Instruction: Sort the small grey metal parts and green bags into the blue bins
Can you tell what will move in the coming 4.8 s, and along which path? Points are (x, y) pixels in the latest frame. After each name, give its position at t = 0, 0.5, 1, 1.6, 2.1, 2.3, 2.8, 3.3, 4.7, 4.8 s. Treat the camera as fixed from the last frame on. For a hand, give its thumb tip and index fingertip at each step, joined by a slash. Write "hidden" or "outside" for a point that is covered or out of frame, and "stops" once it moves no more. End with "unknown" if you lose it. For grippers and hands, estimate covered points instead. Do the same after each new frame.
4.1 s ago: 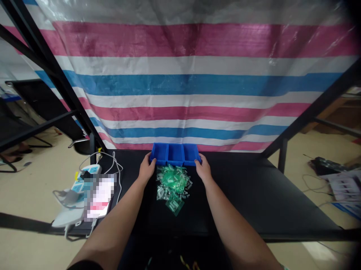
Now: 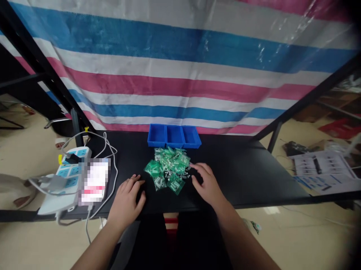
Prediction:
small green bag of metal parts: hidden (191, 157) (189, 135) (189, 135) hidden hidden hidden hidden hidden hidden
small green bag of metal parts: hidden hidden hidden (190, 148) (189, 134) (189, 134) (189, 134) hidden hidden hidden
small green bag of metal parts: hidden hidden hidden hidden hidden (183, 151) (187, 148) (190, 136) hidden hidden
left hand: (143, 192)/(145, 183) (143, 192)/(145, 183) (144, 189)/(145, 182) (159, 141)/(159, 140) (158, 142)/(158, 142) (159, 143)/(159, 144) (161, 144)/(161, 144) (161, 144)/(162, 144) (167, 152)/(169, 149) (167, 152)/(170, 150)
right hand: (193, 177)/(188, 167) (193, 156)/(190, 155) (194, 149)/(193, 145) (193, 148)/(192, 149) (194, 145)/(198, 137) (186, 154)/(183, 148) (190, 144)/(191, 147) (186, 150)/(186, 145) (176, 155)/(173, 149) (175, 154)/(172, 151)

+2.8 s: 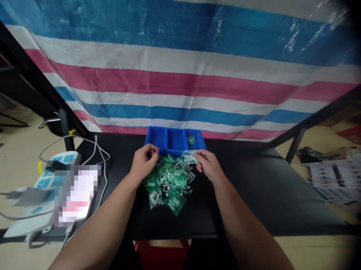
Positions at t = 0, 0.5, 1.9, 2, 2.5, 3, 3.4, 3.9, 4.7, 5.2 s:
small green bag of metal parts: (190, 157) (193, 142) hidden hidden hidden hidden hidden hidden hidden hidden
small green bag of metal parts: hidden hidden (170, 161) (170, 162) (196, 140) (193, 141) (191, 142) (191, 142) hidden hidden
small green bag of metal parts: hidden hidden hidden hidden hidden hidden hidden (179, 175) (196, 140) (193, 142)
left hand: (158, 152)/(159, 152) (158, 152)/(159, 152) (165, 160)/(168, 157) (165, 161)/(169, 158) (161, 156)/(163, 153) (159, 157)/(164, 147) (160, 158)/(164, 149) (158, 155)/(161, 150) stops
right hand: (193, 153)/(194, 156) (188, 160)/(188, 153) (176, 164)/(172, 157) (175, 163)/(171, 159) (199, 146)/(203, 141) (190, 140)/(187, 141) (193, 142)/(191, 144) (184, 181)/(175, 172) (200, 144)/(203, 142) (184, 190)/(177, 175)

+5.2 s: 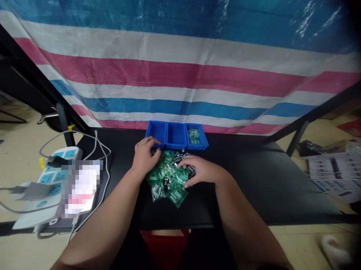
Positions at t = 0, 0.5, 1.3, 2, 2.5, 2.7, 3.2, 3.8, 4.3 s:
small green bag of metal parts: (181, 175) (181, 174) (196, 138) hidden hidden hidden hidden hidden hidden
small green bag of metal parts: hidden hidden (168, 161) (198, 134) (193, 136) (193, 136) hidden hidden hidden
small green bag of metal parts: hidden hidden hidden hidden (167, 162) (167, 163) (205, 136) (193, 137) (193, 137)
right hand: (186, 184)/(179, 169) (185, 173)/(180, 167) (177, 160)/(170, 154) (204, 139)/(209, 134) (173, 165)/(167, 157) (170, 167)/(167, 157) (203, 141)/(203, 135) (198, 146)/(194, 140) (172, 158)/(167, 155)

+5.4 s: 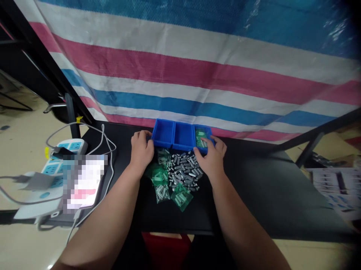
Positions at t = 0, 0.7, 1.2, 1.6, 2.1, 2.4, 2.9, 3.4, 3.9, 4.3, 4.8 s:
small green bag of metal parts: (163, 157) (155, 148) (204, 137) (203, 137) (203, 137) hidden hidden hidden hidden hidden hidden
small green bag of metal parts: hidden (155, 163) (155, 163) (154, 158) (172, 154) (199, 139) (201, 137) (199, 138) (203, 139) stops
small green bag of metal parts: (160, 176) (160, 176) (160, 176) (160, 176) (160, 176) (160, 176) (160, 176) (160, 176) (158, 184) (165, 170) (159, 168)
left hand: (150, 140)/(151, 136) (156, 147)/(152, 151) (163, 154)/(158, 151) (158, 158)/(156, 157) (172, 145)/(168, 145) (173, 147)/(169, 141) (172, 149)/(172, 146) (166, 143)/(169, 143) (164, 142)/(166, 145) (161, 140)/(162, 142) (160, 139)/(161, 142)
right hand: (196, 148)/(198, 140) (181, 156)/(178, 151) (205, 141)/(206, 135) (206, 144)/(205, 142) (180, 157)/(182, 142) (199, 144)/(199, 141) (200, 137)/(203, 128) (193, 140)/(195, 130) (159, 188)/(156, 178) (167, 169)/(162, 166) (159, 169)/(156, 168)

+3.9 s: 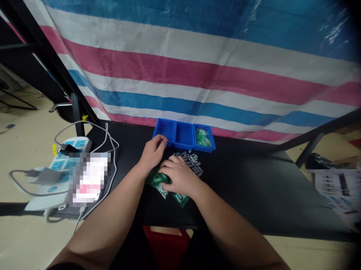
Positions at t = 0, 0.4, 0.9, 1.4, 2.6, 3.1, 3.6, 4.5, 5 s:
small green bag of metal parts: (160, 179) (166, 167) (160, 165) (206, 136) (204, 136) (204, 136) hidden hidden hidden
small green bag of metal parts: hidden (152, 176) (152, 176) (152, 176) (149, 171) (171, 151) (204, 136) stops
small green bag of metal parts: hidden hidden hidden hidden hidden (161, 160) (161, 160) (161, 162) (176, 145)
left hand: (166, 140)/(168, 143) (163, 138)/(164, 140) (162, 137)/(163, 140) (162, 137)/(163, 139) (157, 135)/(159, 136) (155, 134)/(157, 136) (157, 135)/(158, 138) (160, 158)/(154, 153) (177, 146)/(173, 148)
right hand: (161, 184)/(158, 175) (169, 166)/(164, 163) (160, 166)/(158, 165) (211, 140)/(211, 136) (155, 175)/(153, 174) (178, 153)/(177, 150) (206, 141)/(205, 140) (205, 141)/(205, 138) (181, 155)/(181, 143)

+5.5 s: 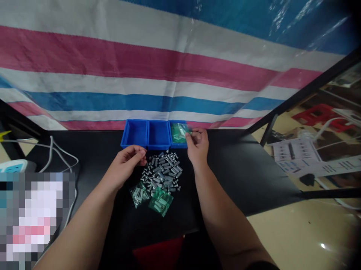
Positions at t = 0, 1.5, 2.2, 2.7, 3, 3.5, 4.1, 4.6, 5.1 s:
green bag of long metal parts: (161, 201) (158, 202) (151, 200) (145, 198) (173, 143) (179, 131) (179, 131) hidden hidden
pale green bag of screws: (140, 194) (138, 193) (134, 161) (133, 152) (132, 153) (134, 153) (142, 156) (174, 135) (178, 131)
left hand: (147, 151)/(146, 153) (139, 196)/(137, 184) (137, 163)/(136, 161) (140, 151)/(136, 150) (140, 150)/(136, 149) (139, 150)/(136, 150) (151, 159)/(141, 157) (154, 164)/(153, 152) (151, 160)/(151, 152)

